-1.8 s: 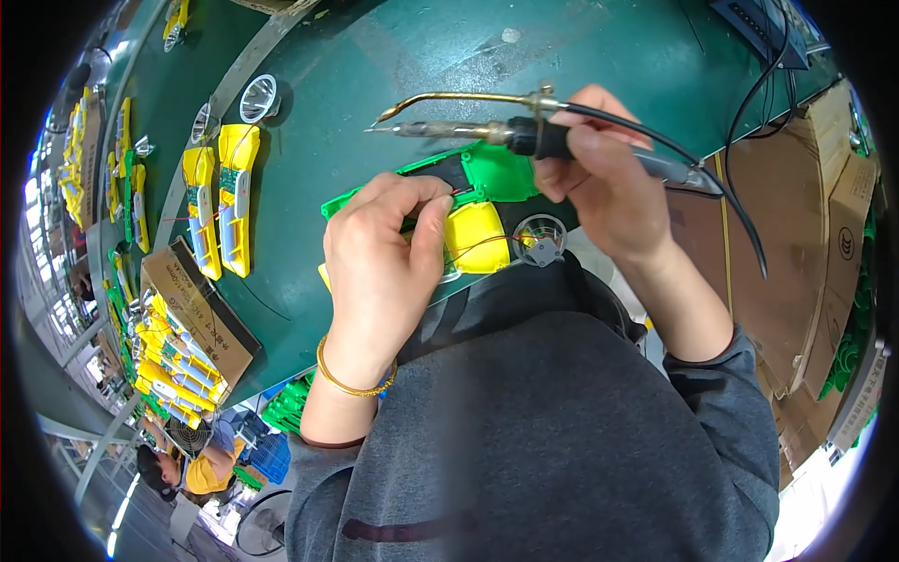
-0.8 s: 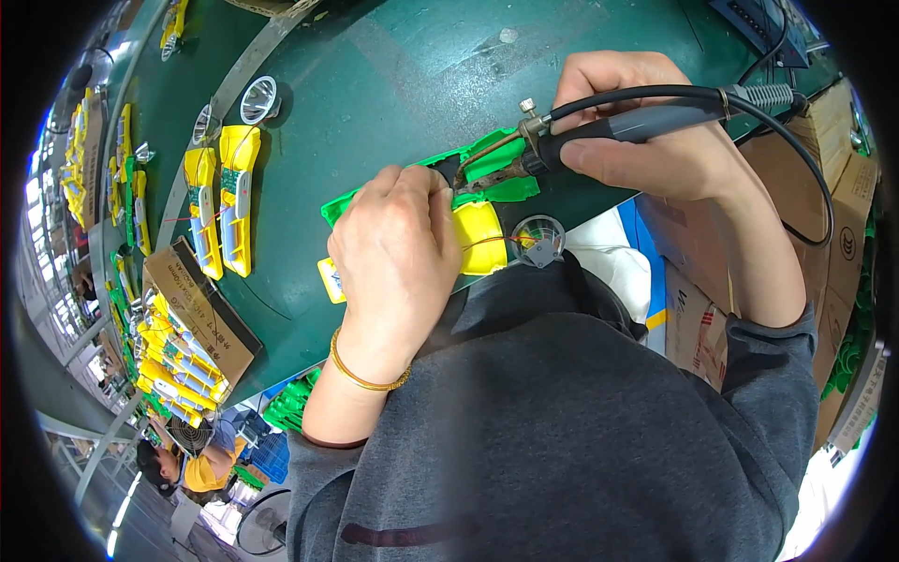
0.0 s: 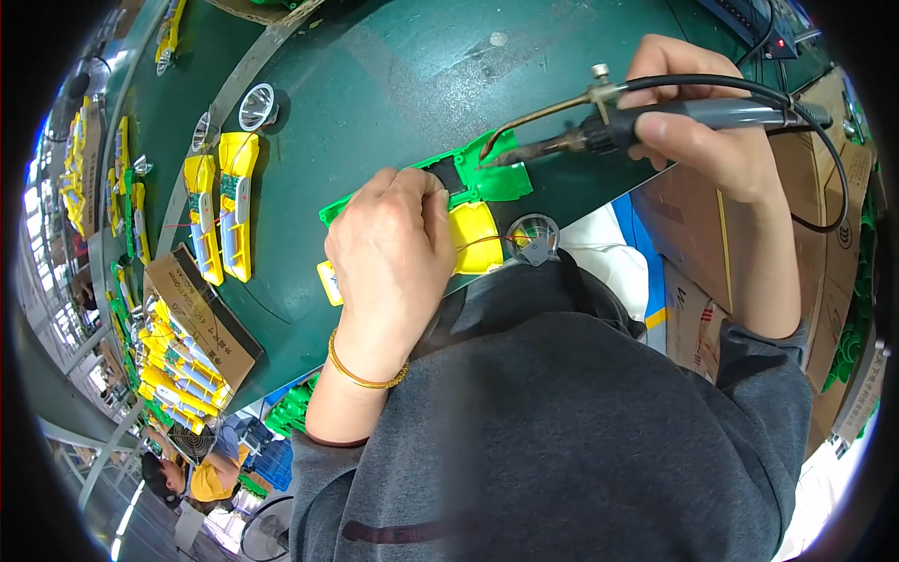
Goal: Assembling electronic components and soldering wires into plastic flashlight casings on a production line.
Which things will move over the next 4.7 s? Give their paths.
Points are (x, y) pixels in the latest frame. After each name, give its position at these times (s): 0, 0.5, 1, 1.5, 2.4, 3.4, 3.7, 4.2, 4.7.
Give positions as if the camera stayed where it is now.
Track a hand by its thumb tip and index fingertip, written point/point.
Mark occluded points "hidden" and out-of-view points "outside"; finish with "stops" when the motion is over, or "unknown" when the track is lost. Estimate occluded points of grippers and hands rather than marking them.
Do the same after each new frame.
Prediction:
soldering iron with solder feed tube: (621, 128) (605, 146) (637, 124) (639, 96) (657, 96) (460, 170) (446, 156) (595, 190) (628, 280)
green flashlight casing half: (433, 174) (440, 173) (428, 184) (433, 243) (139, 115) stops
yellow flashlight half with battery and reflector: (458, 242) (458, 242) (458, 242) (426, 269) (153, 141) stops
yellow flashlight half with battery and reflector: (235, 205) (235, 205) (235, 205) (235, 205) (235, 205) (435, 213) (435, 206) (465, 204) (465, 201)
left hand: (433, 198)/(426, 197) (432, 195)/(425, 198) (365, 188)/(347, 167) (407, 311)/(400, 263) (221, 193)/(176, 168) (425, 243)/(405, 211) (435, 230)/(425, 215) (471, 232)/(468, 227) (463, 237)/(462, 233)
right hand: (637, 142)/(632, 111) (621, 147)/(619, 130) (657, 115)/(640, 112) (669, 83)/(648, 82) (685, 91)/(665, 87) (481, 172)/(477, 155) (460, 159)/(454, 139) (634, 214)/(612, 169) (635, 299)/(647, 272)

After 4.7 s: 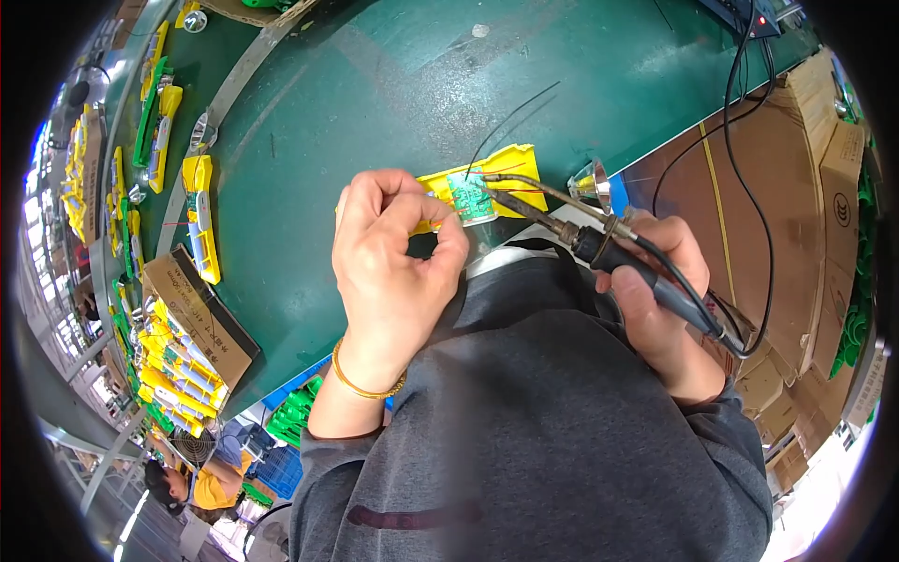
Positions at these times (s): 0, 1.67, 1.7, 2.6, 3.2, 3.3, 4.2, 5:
soldering iron with solder feed tube: (607, 254) (443, 146) (442, 146) (596, 193) (576, 208) (576, 211) (694, 136) (686, 118)
yellow flashlight half with battery and reflector: (449, 197) (401, 208) (398, 211) (433, 189) (439, 183) (440, 182) (440, 176) (414, 188)
left hand: (442, 223)/(439, 218) (400, 293)/(384, 281) (411, 308)/(397, 296) (423, 216)/(427, 212) (427, 207)/(422, 208) (428, 208)/(424, 209) (423, 183)/(425, 171) unknown
right hand: (615, 271)/(626, 245) (441, 166)/(456, 136) (440, 165)/(455, 136) (607, 207)/(619, 183) (595, 226)/(605, 196) (594, 227)/(604, 197) (726, 139)/(706, 130) (720, 124)/(699, 117)

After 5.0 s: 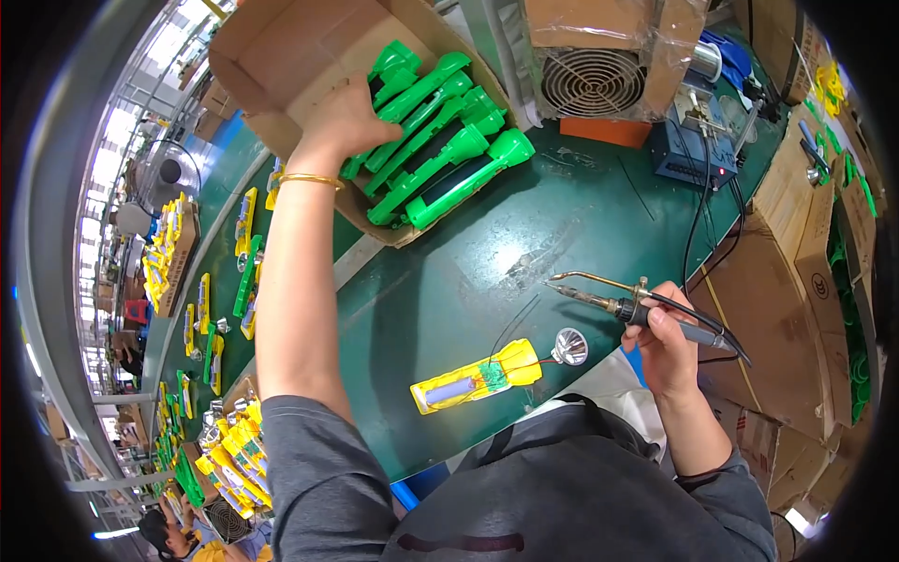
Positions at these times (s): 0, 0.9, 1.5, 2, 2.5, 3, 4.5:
soldering iron with solder feed tube: (635, 313) (655, 306) (562, 207) (574, 266) (540, 320) (519, 358) (551, 335)
green flashlight casing half: hidden (401, 309) (466, 331) (471, 333) (483, 358) stops
green flashlight casing with solar panel: hidden (534, 296) (492, 246) stops
left hand: (389, 129)/(363, 84) (417, 334)/(398, 292) (483, 353)/(470, 309) (474, 346)/(469, 336) (437, 380)/(438, 371) (442, 381)/(441, 382) (441, 379)/(437, 383)
right hand: (655, 311)/(646, 307) (678, 312)/(666, 300) (581, 205)/(567, 206) (598, 260)/(580, 256) (555, 304)/(551, 305) (529, 360)/(532, 348) (560, 331)/(559, 324)

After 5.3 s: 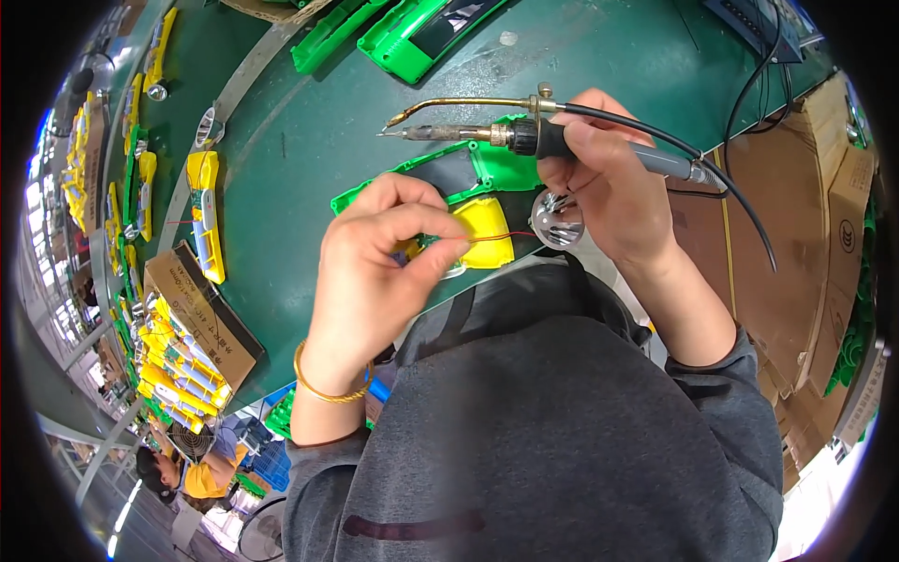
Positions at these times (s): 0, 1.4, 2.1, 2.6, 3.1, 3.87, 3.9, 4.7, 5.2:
soldering iron with solder feed tube: (545, 138) (603, 141) (604, 146) (601, 145) (588, 135) (585, 136) (585, 136) (631, 87) (660, 100)
green flashlight casing half: (442, 173) (453, 165) (453, 169) (454, 165) (458, 162) (464, 160) (464, 160) (475, 153) (484, 151)
left hand: (460, 251)/(460, 236) (450, 187)/(451, 178) (461, 193)/(463, 187) (462, 190)/(459, 189) (463, 185)/(459, 188) (469, 182)/(467, 182) (469, 181)/(467, 182) (477, 176)/(473, 175) (481, 167)/(481, 162)
right hand: (572, 128)/(555, 135) (623, 152)/(627, 127) (620, 149)/(632, 134) (617, 144)/(629, 135) (601, 146)/(609, 124) (595, 149)/(608, 129) (595, 149)/(606, 129) (662, 82)/(637, 88) (694, 100)/(669, 100)

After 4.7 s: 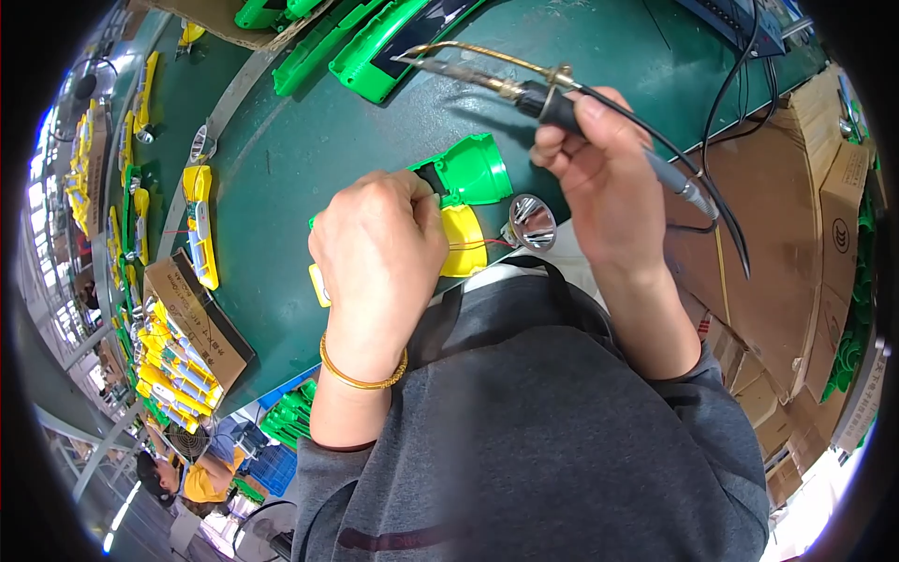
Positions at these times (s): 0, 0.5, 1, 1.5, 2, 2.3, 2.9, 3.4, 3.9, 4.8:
soldering iron with solder feed tube: (555, 108) (590, 117) (572, 110) (553, 117) (565, 114) (574, 116) (624, 105) (603, 101) (609, 97) (457, 176)
yellow flashlight half with battery and reflector: (449, 244) (449, 244) (449, 244) (449, 244) (449, 244) (449, 244) (451, 250) (171, 90) (184, 92) (184, 92)
yellow flashlight half with battery and reflector: (199, 226) (199, 226) (199, 226) (199, 226) (199, 226) (199, 226) (199, 226) (199, 226) (199, 226) (420, 218)
green flashlight casing half: (421, 178) (421, 179) (426, 173) (440, 165) (449, 158) (457, 157) (438, 203) (140, 83) (166, 80) (166, 80)
left hand: (416, 203)/(414, 201) (410, 198)/(413, 192) (429, 207)/(417, 195) (445, 201)/(440, 198) (456, 187)/(447, 187) (456, 185)/(447, 189) (459, 316)/(427, 248) (172, 125)/(138, 104) (220, 186)/(174, 191) (371, 284)/(332, 257)
right hand: (588, 99)/(564, 108) (626, 114)/(601, 116) (600, 105)/(575, 109) (582, 109)/(561, 114) (594, 107)/(574, 110) (602, 111)/(583, 113) (648, 102)/(631, 99) (638, 94)/(622, 93) (640, 94)/(615, 87) (491, 178)/(475, 161)

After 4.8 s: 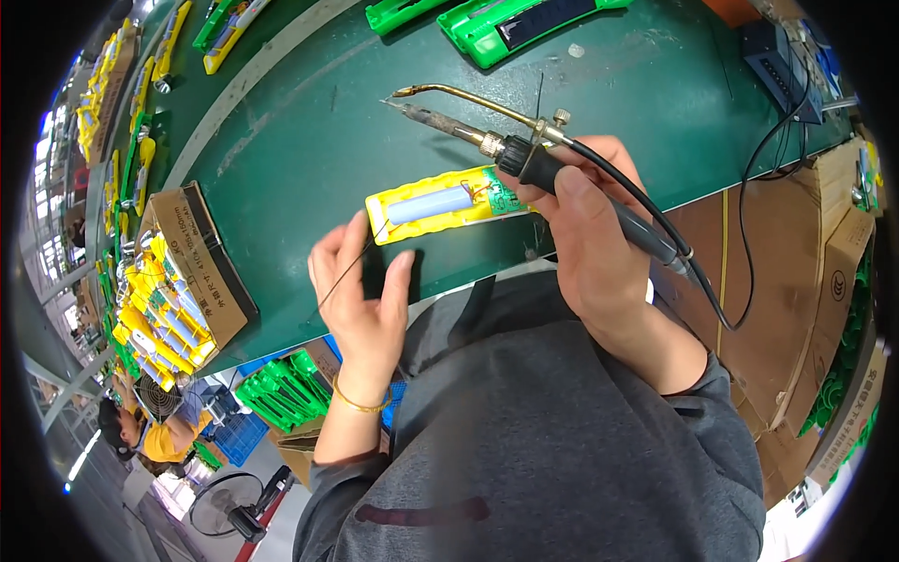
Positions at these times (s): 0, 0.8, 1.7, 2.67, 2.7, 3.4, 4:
soldering iron with solder feed tube: (534, 164) (641, 247) (607, 271) (556, 154) (554, 154) (662, 218) (634, 248)
yellow flashlight half with battery and reflector: (457, 201) (467, 197) (471, 197) (476, 202) (474, 204) (497, 192) (501, 188)
left hand: (402, 257)/(369, 222) (482, 218)/(482, 210) (486, 216)/(483, 215) (454, 277)/(446, 259) (468, 286)/(459, 268) (491, 215)/(491, 209) (499, 213)/(493, 210)
right hand: (568, 173)/(552, 154) (651, 269)/(658, 238) (611, 292)/(628, 275) (574, 170)/(566, 147) (575, 170)/(567, 148) (684, 239)/(679, 202) (645, 265)/(660, 242)

